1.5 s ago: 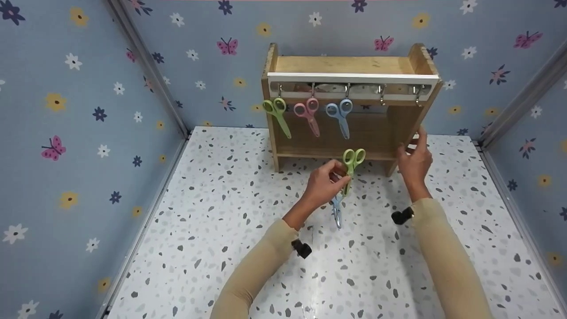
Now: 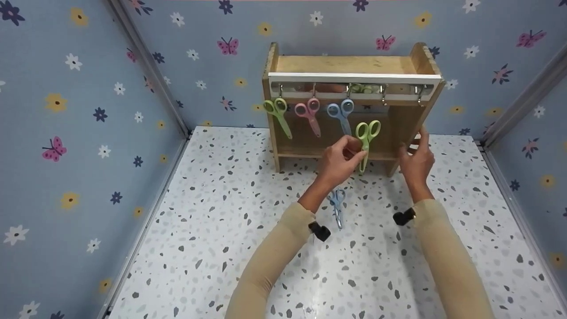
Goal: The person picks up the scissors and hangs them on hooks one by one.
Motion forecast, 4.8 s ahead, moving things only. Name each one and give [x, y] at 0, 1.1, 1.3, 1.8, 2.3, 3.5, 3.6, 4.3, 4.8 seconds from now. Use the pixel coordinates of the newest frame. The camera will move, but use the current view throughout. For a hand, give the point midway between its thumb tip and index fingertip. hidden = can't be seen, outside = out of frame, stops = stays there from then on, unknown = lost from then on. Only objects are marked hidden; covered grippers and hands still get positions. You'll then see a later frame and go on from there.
green scissors: [366, 142] [374, 125] [374, 123] [375, 121] [374, 123] [377, 120] stops
left hand: [357, 146] [365, 130] [364, 128] [365, 126] [364, 127] [365, 125] [365, 124] [367, 125] [363, 134]

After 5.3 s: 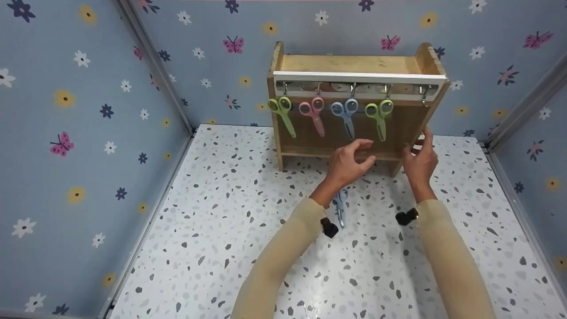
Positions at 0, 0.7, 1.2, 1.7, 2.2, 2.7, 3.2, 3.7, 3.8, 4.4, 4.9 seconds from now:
left hand: [366, 147] [360, 159] [352, 167] [343, 173] [336, 182] [330, 194] [329, 201] stops

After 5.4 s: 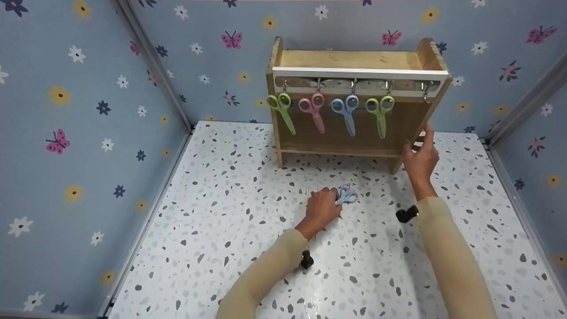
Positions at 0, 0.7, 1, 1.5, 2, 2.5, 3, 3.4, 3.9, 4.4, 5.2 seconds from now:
light blue scissors: [343, 198] [346, 202] [346, 201] [347, 199] [350, 191] [354, 183] [362, 173] [368, 164] [376, 149] [387, 138] [401, 125]
left hand: [332, 196] [335, 200] [334, 199] [337, 198] [339, 192] [343, 184] [349, 175] [356, 166] [363, 152] [372, 142] [386, 130]

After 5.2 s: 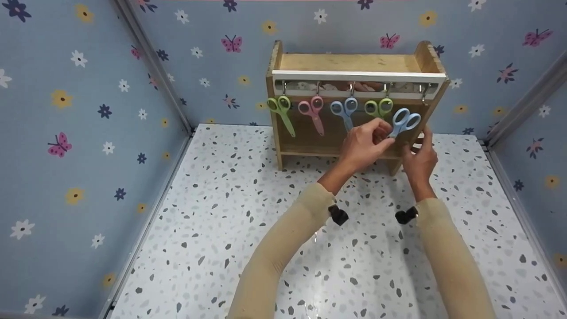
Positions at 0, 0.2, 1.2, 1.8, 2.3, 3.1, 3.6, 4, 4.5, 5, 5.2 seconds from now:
light blue scissors: [400, 127] [400, 125] [405, 113] [408, 116] [410, 117] [410, 118] [408, 119] [409, 118] [409, 118] [414, 117] [414, 117]
left hand: [385, 132] [386, 130] [393, 118] stops

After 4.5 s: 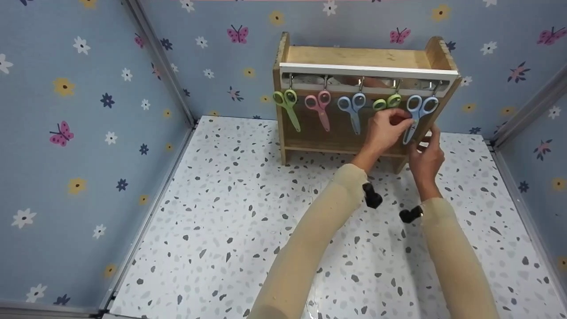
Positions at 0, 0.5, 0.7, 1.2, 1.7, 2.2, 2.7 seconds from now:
left hand: [405, 116] [405, 114] [405, 113] [404, 114] [403, 120] [394, 130] [380, 143]

